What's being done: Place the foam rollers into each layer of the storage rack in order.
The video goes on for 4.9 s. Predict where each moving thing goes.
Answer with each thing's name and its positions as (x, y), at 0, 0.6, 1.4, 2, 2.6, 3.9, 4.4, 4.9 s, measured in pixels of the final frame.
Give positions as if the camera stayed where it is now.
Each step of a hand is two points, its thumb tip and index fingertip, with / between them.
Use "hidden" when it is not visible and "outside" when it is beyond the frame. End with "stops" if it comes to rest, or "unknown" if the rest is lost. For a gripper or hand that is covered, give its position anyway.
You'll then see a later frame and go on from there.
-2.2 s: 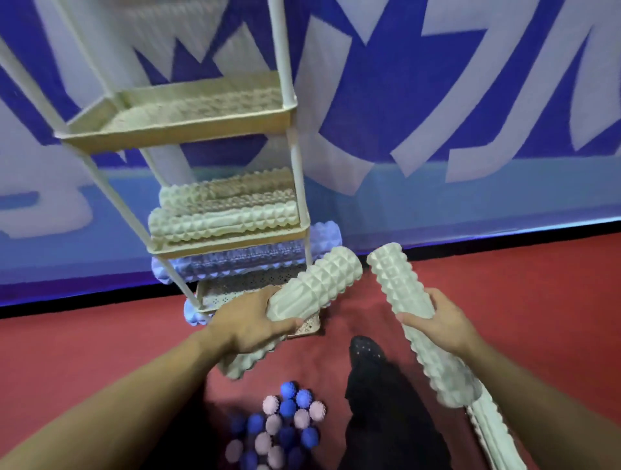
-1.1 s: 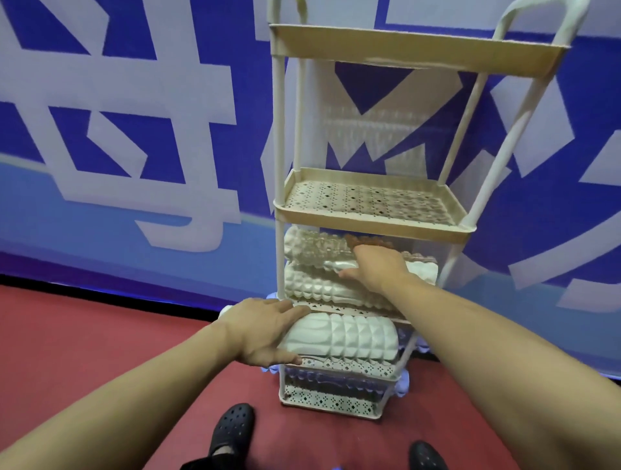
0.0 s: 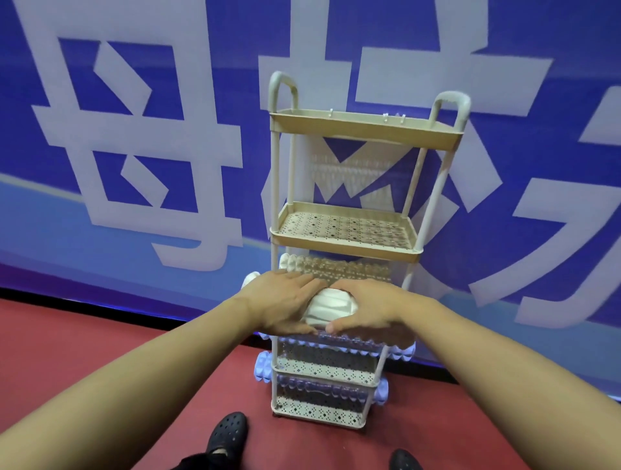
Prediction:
white foam roller: (325, 305) (358, 235) (348, 219) (345, 209) stops
white foam roller: outside outside outside outside outside outside (513, 431) (388, 336)
left hand: (322, 328)/(324, 283) (306, 255)/(301, 230) (303, 250)/(297, 232) (331, 262)/(324, 245) (457, 396)/(441, 371) outside (462, 409)/(449, 388) (373, 368)/(357, 318)
right hand: (325, 330)/(326, 295) (352, 253)/(364, 223) (356, 222)/(361, 213) (361, 236)/(363, 226) (492, 423)/(495, 401) outside (496, 419)/(526, 421) (384, 323)/(384, 327)

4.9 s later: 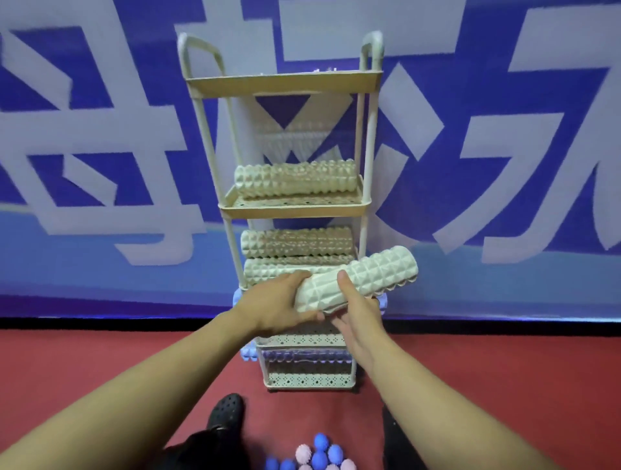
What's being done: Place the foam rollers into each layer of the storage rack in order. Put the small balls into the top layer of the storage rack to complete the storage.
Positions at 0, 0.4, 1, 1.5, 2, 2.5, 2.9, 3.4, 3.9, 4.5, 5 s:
white foam roller: (340, 284) (285, 253) (275, 216) (283, 175) (290, 189) (295, 191) stops
blue and pink spiky ball pair: (312, 448) (312, 448) (312, 448) (312, 448) (312, 448) (312, 448) (312, 448) (312, 448) (316, 447) (308, 411) (279, 333)
blue and pink spiky ball pair: (342, 459) (342, 459) (342, 459) (342, 459) (342, 459) (342, 459) (342, 459) (342, 459) (338, 454) (340, 425) (315, 350)
left hand: (326, 316)/(312, 274) (274, 283)/(264, 242) (256, 242)/(257, 199) (241, 209)/(229, 181) (243, 221)/(232, 196) (262, 284)/(258, 266) (291, 404)/(287, 390) (306, 449)/(302, 434) (326, 442)/(324, 424) (314, 403)/(313, 402) (284, 322)/(287, 327)
right hand: (335, 273)/(342, 280) (305, 254)/(320, 280) (284, 239)/(294, 202) (292, 191)/(308, 158) (298, 196)/(312, 180) (296, 263)/(299, 245) (320, 397)/(325, 378) (336, 451)/(344, 429) (331, 453)/(336, 443) (341, 414)/(338, 417) (320, 332)/(309, 335)

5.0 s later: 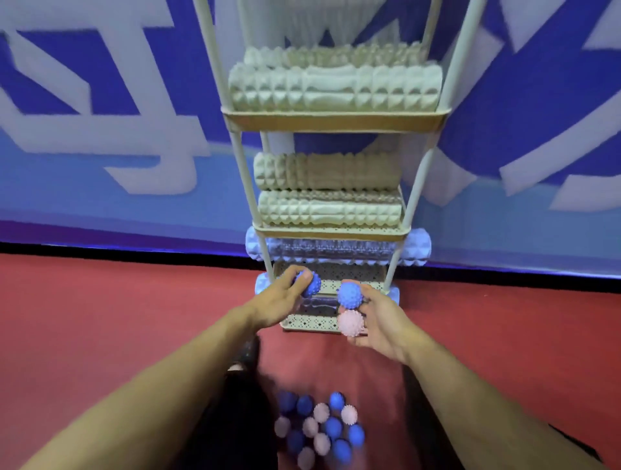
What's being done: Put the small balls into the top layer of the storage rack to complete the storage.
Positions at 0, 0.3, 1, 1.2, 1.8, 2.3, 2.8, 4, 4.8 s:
blue and pink spiky ball pair: (304, 284) (272, 217) outside outside outside outside stops
blue and pink spiky ball pair: (350, 309) (338, 236) outside outside outside outside stops
left hand: (311, 273)/(313, 278) (281, 198)/(285, 211) outside outside outside outside (293, 44)/(285, 23) (307, 409)/(305, 393) (324, 415)/(321, 399)
right hand: (355, 286)/(341, 289) (342, 202)/(323, 206) outside outside outside outside (362, 39)/(356, 14) (342, 414)/(349, 407) (331, 404)/(335, 396)

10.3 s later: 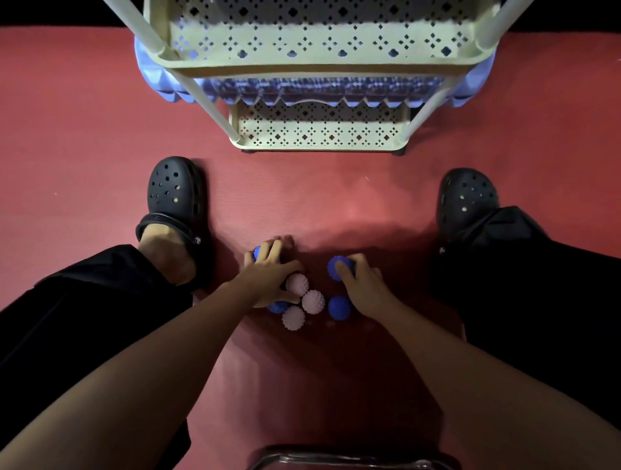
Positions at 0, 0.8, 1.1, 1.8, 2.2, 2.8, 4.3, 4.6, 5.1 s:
blue and pink spiky ball pair: (280, 269) (279, 222) (200, 175) hidden hidden hidden hidden hidden hidden
pair of blue spiky balls: (343, 269) (356, 246) (390, 232) hidden hidden hidden hidden hidden hidden
left hand: (299, 299)/(302, 269) (274, 176)/(297, 231) outside/(244, 168) unknown
right hand: (339, 266)/(346, 267) (393, 203)/(355, 235) (484, 98)/(382, 201) unknown

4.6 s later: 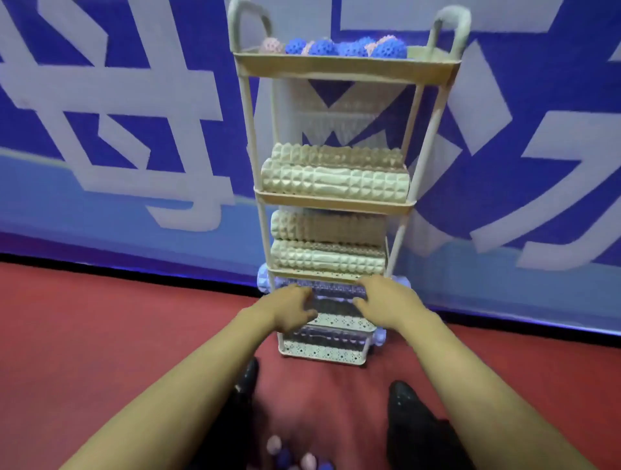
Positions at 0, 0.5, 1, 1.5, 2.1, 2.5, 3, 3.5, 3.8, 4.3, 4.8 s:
blue and pink spiky ball pair: (278, 452) (278, 452) (285, 454) (284, 459) (304, 373) (302, 305) (306, 177) (292, 9) (290, 32) (294, 33) (331, 22)
blue and pink spiky ball pair: (316, 464) (316, 464) (315, 463) (311, 466) (331, 388) (332, 318) (351, 181) (380, 9) (422, 11) (439, 15) (396, 0)
left hand: (315, 311)/(310, 297) (306, 414)/(302, 402) (288, 468)/(295, 445) (286, 469)/(290, 450) (308, 364)/(301, 374) (299, 281)/(317, 303) (303, 145)/(323, 169) outside (305, 26)/(289, 17) outside outside
right hand: (354, 296)/(357, 283) (335, 422)/(340, 404) outside/(315, 446) (308, 469)/(308, 453) (334, 374)/(327, 382) (339, 299)/(328, 300) (355, 156)/(348, 156) (363, 13)/(380, 1) (403, 13)/(430, 16) outside/(426, 7) outside/(385, 12)

